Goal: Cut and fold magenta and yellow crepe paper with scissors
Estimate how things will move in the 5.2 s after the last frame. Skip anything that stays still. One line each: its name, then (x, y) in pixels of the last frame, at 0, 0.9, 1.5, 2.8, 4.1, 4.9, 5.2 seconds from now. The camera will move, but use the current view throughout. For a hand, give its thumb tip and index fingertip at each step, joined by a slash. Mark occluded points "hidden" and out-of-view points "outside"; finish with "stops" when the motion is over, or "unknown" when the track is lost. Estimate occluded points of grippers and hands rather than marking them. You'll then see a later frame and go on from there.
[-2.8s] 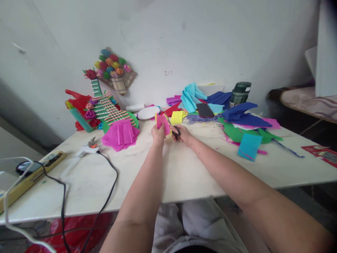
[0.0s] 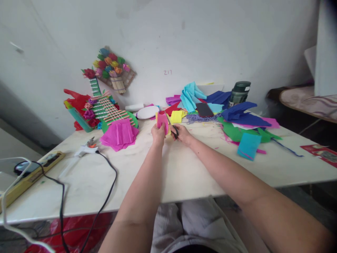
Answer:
black-handled scissors: (174, 130) (175, 127) (175, 127) (175, 129) (178, 125) (187, 122) (190, 127)
yellow crepe paper sheet: hidden hidden hidden hidden (174, 130) (181, 128) (181, 128)
right hand: (169, 126)/(171, 130) (174, 122)/(171, 128) (174, 122)/(172, 129) (172, 123)/(174, 129) (175, 120)/(173, 126) (182, 120)/(185, 124) (189, 128)/(194, 126)

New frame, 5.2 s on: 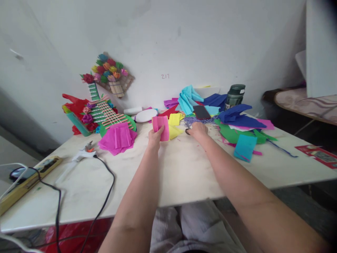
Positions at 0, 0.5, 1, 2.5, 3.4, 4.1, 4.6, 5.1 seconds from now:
magenta crepe paper sheet: (161, 128) (166, 130) (169, 131) (172, 129) (171, 129) (170, 132) (171, 133) (174, 130)
folded yellow crepe paper piece: hidden hidden hidden hidden (160, 124) (159, 126) (132, 129) (130, 132)
left hand: (165, 126)/(163, 128) (171, 128)/(168, 130) (174, 130)/(172, 130) (168, 128)/(166, 134) (163, 126)/(161, 132) (158, 126)/(157, 131) (128, 132)/(131, 132) unknown
right hand: (187, 131)/(192, 128) (174, 123)/(174, 126) (175, 124)/(177, 127) (181, 122)/(181, 125) (176, 125)/(177, 128) (177, 125)/(177, 129) (178, 126)/(178, 129) (182, 123)/(181, 126)

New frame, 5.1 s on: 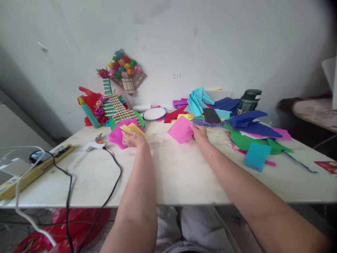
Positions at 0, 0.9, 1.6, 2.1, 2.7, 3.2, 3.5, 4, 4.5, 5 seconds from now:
magenta crepe paper sheet: (182, 130) (195, 120) (180, 142) (179, 141) (178, 143) (175, 140) (172, 138) (167, 129) (172, 124) (168, 129)
folded yellow crepe paper piece: (139, 128) (134, 134) stops
yellow crepe paper sheet: hidden (179, 130) (178, 127) (178, 127) (179, 129) (180, 124) (186, 119) (182, 120) hidden hidden
right hand: (191, 124)/(189, 127) (205, 121)/(204, 123) (181, 133)/(183, 136) (184, 129)/(184, 135) (189, 132)/(190, 132) (193, 127)/(192, 128) (198, 123)/(197, 123) (187, 125)/(187, 125) (176, 136)/(176, 135) (183, 131)/(180, 127)

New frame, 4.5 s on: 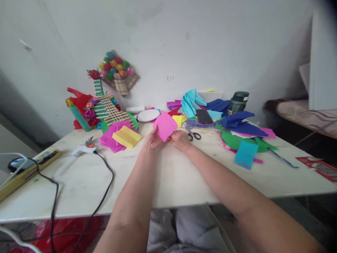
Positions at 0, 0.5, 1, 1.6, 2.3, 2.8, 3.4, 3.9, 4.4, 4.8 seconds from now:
magenta crepe paper sheet: (165, 126) (163, 131) (163, 132) (165, 135) (167, 135) stops
left hand: (158, 125)/(165, 124) (156, 127)/(158, 125) (158, 126)/(162, 125) (162, 127)/(163, 130) (163, 127)/(165, 130) stops
right hand: (170, 138)/(170, 137) (176, 132)/(174, 129) unknown

